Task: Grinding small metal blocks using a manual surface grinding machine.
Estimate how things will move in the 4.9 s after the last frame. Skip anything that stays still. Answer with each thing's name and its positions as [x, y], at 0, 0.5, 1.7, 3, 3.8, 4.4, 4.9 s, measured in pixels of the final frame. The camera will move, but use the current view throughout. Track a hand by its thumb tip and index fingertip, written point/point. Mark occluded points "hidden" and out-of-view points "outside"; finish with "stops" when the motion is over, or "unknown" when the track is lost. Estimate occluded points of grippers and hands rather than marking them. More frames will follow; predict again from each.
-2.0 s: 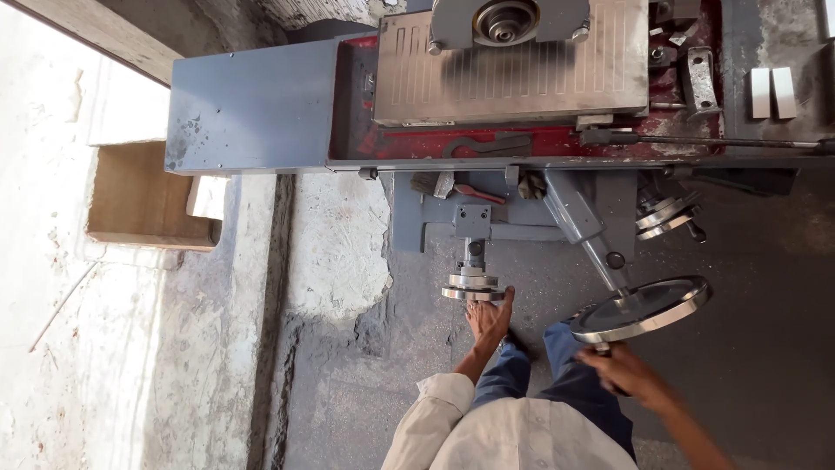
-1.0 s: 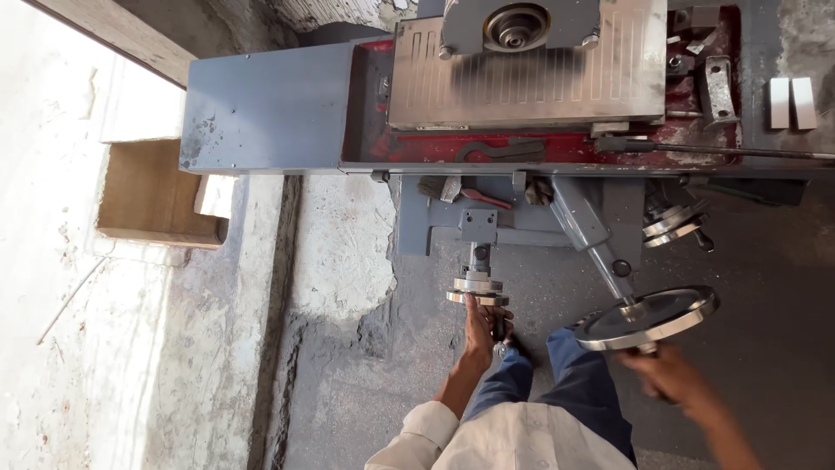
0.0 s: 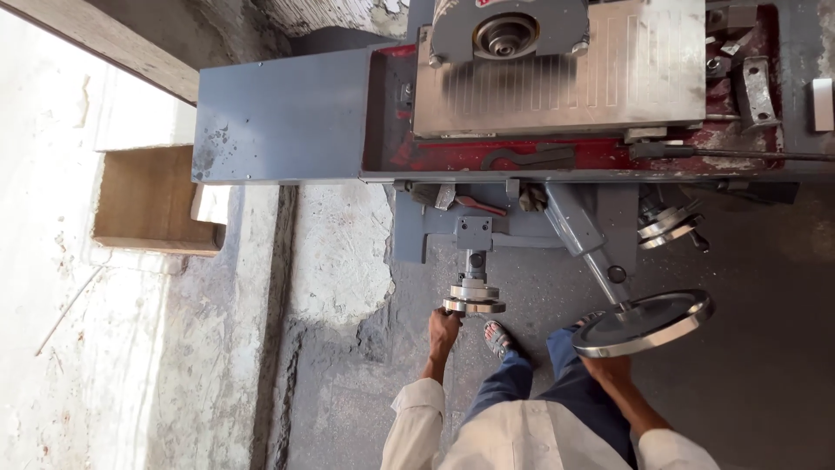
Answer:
left hand: [456, 309]/[460, 313] [516, 313]/[458, 304] [477, 325]/[432, 299] [470, 305]/[499, 316] [462, 336]/[429, 312] [504, 306]/[499, 322] [438, 298]/[451, 315]
right hand: [586, 342]/[592, 333] [565, 362]/[568, 369] [670, 331]/[670, 338] [676, 321]/[678, 317] [682, 322]/[689, 324] [685, 321]/[681, 309] [568, 363]/[575, 369]

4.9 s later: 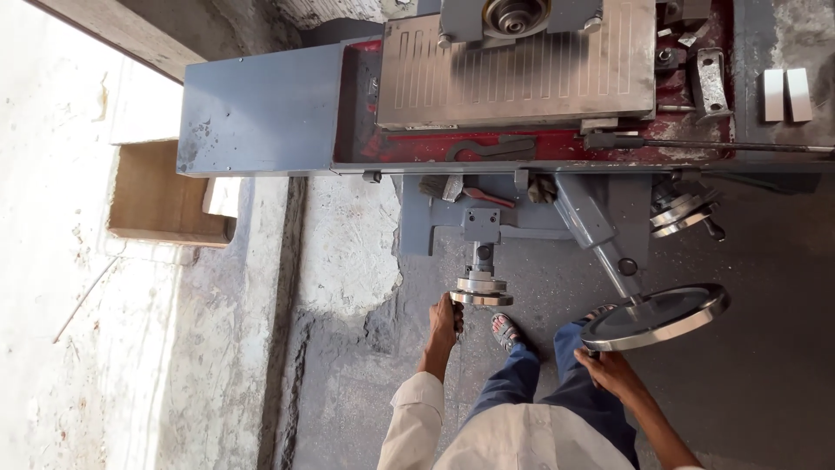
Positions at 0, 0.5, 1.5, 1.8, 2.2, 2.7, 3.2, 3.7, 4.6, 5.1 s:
large chrome-rimmed handwheel: [654, 317] [659, 310] [649, 308] [658, 309] [660, 314] [666, 319] [655, 314] [641, 314] [613, 316] [613, 316]
long black-handled chuck lever: [718, 145] [718, 145] [718, 145] [718, 145] [718, 145] [718, 145] [718, 145] [718, 145] [833, 178] [706, 177]
left hand: [446, 288]/[459, 305] [508, 312]/[455, 292] [443, 289]/[456, 301] [502, 312]/[451, 289] [499, 292]/[526, 309] [458, 293]/[465, 309] [473, 292]/[477, 297] [573, 333]/[574, 319] [824, 212]/[810, 186] [628, 168]/[609, 153]
right hand: [576, 354]/[583, 360] [590, 326]/[597, 307] [617, 350]/[625, 360] [625, 322]/[627, 313] [678, 315]/[688, 312] [593, 348]/[602, 360] [657, 314]/[656, 310] [690, 329]/[702, 324] outside [515, 141]/[562, 149]

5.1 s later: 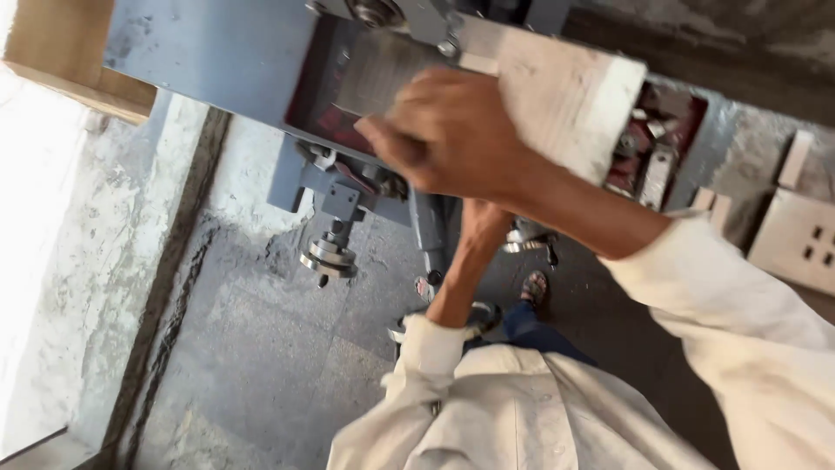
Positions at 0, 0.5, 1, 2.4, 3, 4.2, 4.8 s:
long black-handled chuck lever: [568, 216] [486, 188] [423, 167] stops
small rectangular metal block: [478, 63] [478, 63] [466, 39] [641, 145] [692, 187] [695, 219] [695, 219]
red-handled paintbrush: [335, 164] [335, 164] [335, 164] [335, 164] [335, 164] [240, 164] [265, 82]
left hand: [517, 176]/[511, 153] [415, 211]/[406, 197] [503, 64]/[455, 47] [606, 196]/[625, 120] [680, 230]/[720, 149] [256, 173]/[251, 165] [251, 88]/[248, 92]
right hand: [370, 130]/[424, 152] [340, 185]/[340, 163] [543, 221]/[544, 216] [603, 187]/[600, 192] [704, 251]/[683, 254] [591, 239]/[585, 239] [561, 241]/[556, 240]

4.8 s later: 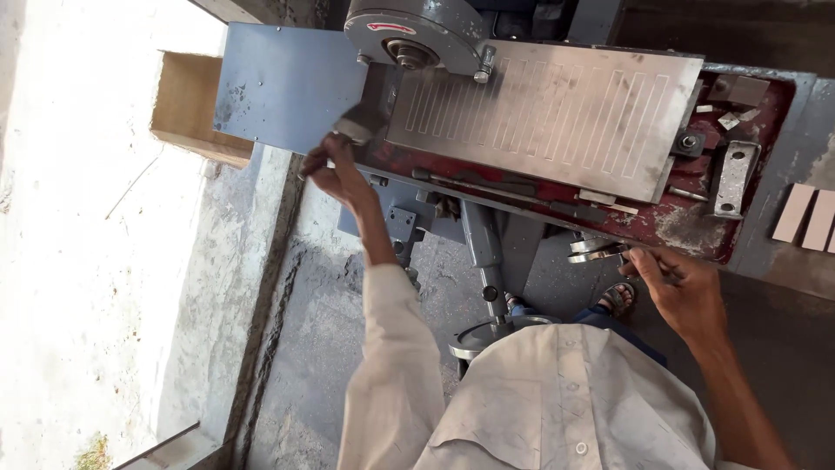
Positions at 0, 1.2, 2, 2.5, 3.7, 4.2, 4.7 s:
large chrome-rimmed handwheel: [498, 336] [498, 336] hidden hidden [522, 350] [529, 348] [519, 339]
small rectangular metal block: outside outside outside outside [547, 109] [546, 103] [544, 92]
red-handled paintbrush: [344, 136] [387, 222] [393, 215] stops
left hand: [333, 142]/[329, 145] [402, 243]/[413, 238] [795, 187]/outside [738, 121]/[761, 121] [507, 301]/[507, 296] [472, 328]/[481, 329] [476, 351]/[501, 379]
right hand: [636, 255]/[631, 254] outside outside [805, 179]/[833, 169] [559, 118]/[565, 105] [556, 109]/[559, 95] [571, 101]/[571, 91]

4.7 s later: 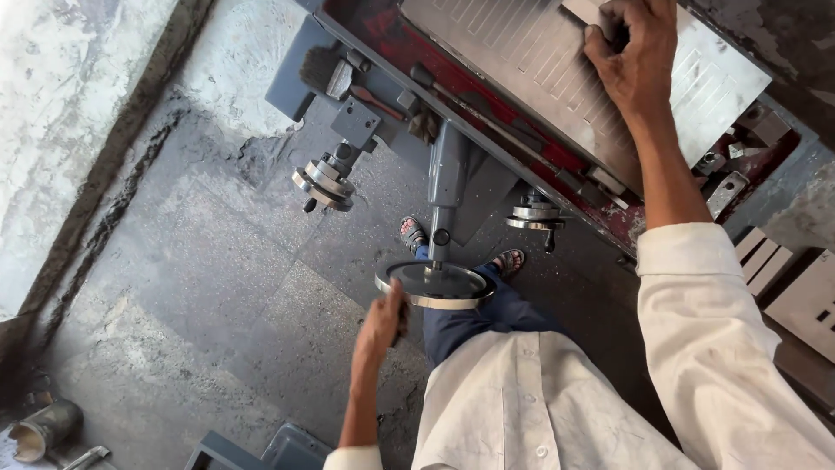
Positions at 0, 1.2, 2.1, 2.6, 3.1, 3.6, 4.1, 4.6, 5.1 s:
large chrome-rimmed handwheel: [434, 283] [432, 289] [426, 292] [424, 285] [434, 281] [445, 287] [466, 302] [488, 310] [501, 304]
small chrome handwheel: [322, 188] [322, 188] [322, 188] [322, 188] [323, 186] [326, 186] [344, 203] [365, 209] [372, 210]
long black-handled chuck lever: [483, 120] [483, 120] [483, 120] [472, 130] [638, 235] stops
small rectangular metal block: [586, 12] [589, 12] outside stops
left hand: [389, 284]/[404, 319] [432, 267]/[427, 274] [423, 267]/[419, 276] [439, 255]/[435, 252] [305, 196]/[303, 180] [341, 191]/[343, 194] [348, 213]/[348, 227] [387, 236]/[381, 245] [387, 234]/[396, 221]
right hand: [603, 39]/[610, 27] [593, 49]/[603, 35] [469, 92]/[477, 80] [402, 113]/[419, 88] [617, 318]/[603, 330] [378, 280]/[380, 306] [418, 321]/[419, 327] [427, 292]/[429, 295] [472, 306]/[475, 305]

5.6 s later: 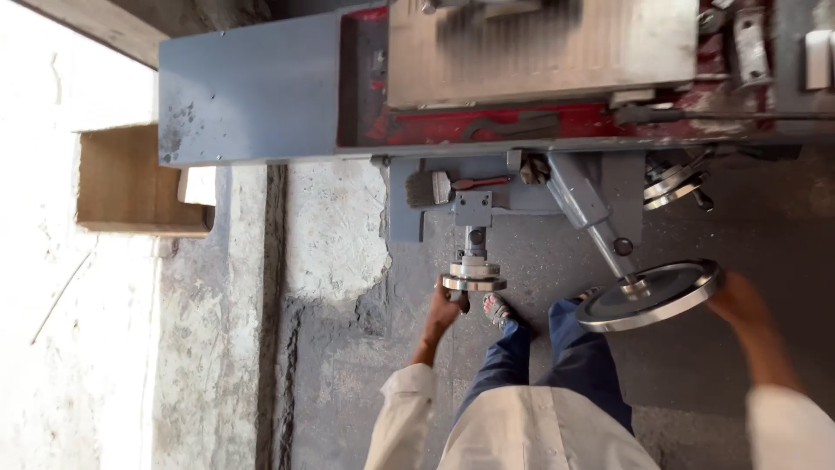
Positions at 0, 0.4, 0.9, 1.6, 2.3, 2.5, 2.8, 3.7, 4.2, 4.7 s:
large chrome-rimmed handwheel: [648, 295] [649, 297] [641, 295] [633, 294] [639, 288] [640, 294] [636, 282] [638, 285] [636, 283] [645, 282]
left hand: [460, 289]/[447, 273] [448, 268]/[461, 276] [457, 292]/[479, 279] [481, 293]/[499, 282] [498, 288]/[493, 277] [491, 287]/[485, 275] [490, 288]/[477, 273] [445, 262]/[461, 269] [437, 255]/[450, 278] [474, 280]/[485, 282]
right hand: [697, 293]/[695, 297] [568, 330]/[579, 344] [649, 291]/[657, 297] [606, 329]/[610, 338] [649, 286]/[658, 287] [577, 318]/[585, 314] [667, 281]/[674, 282] [644, 277]/[661, 270] [652, 276]/[659, 279] [566, 320]/[572, 332]

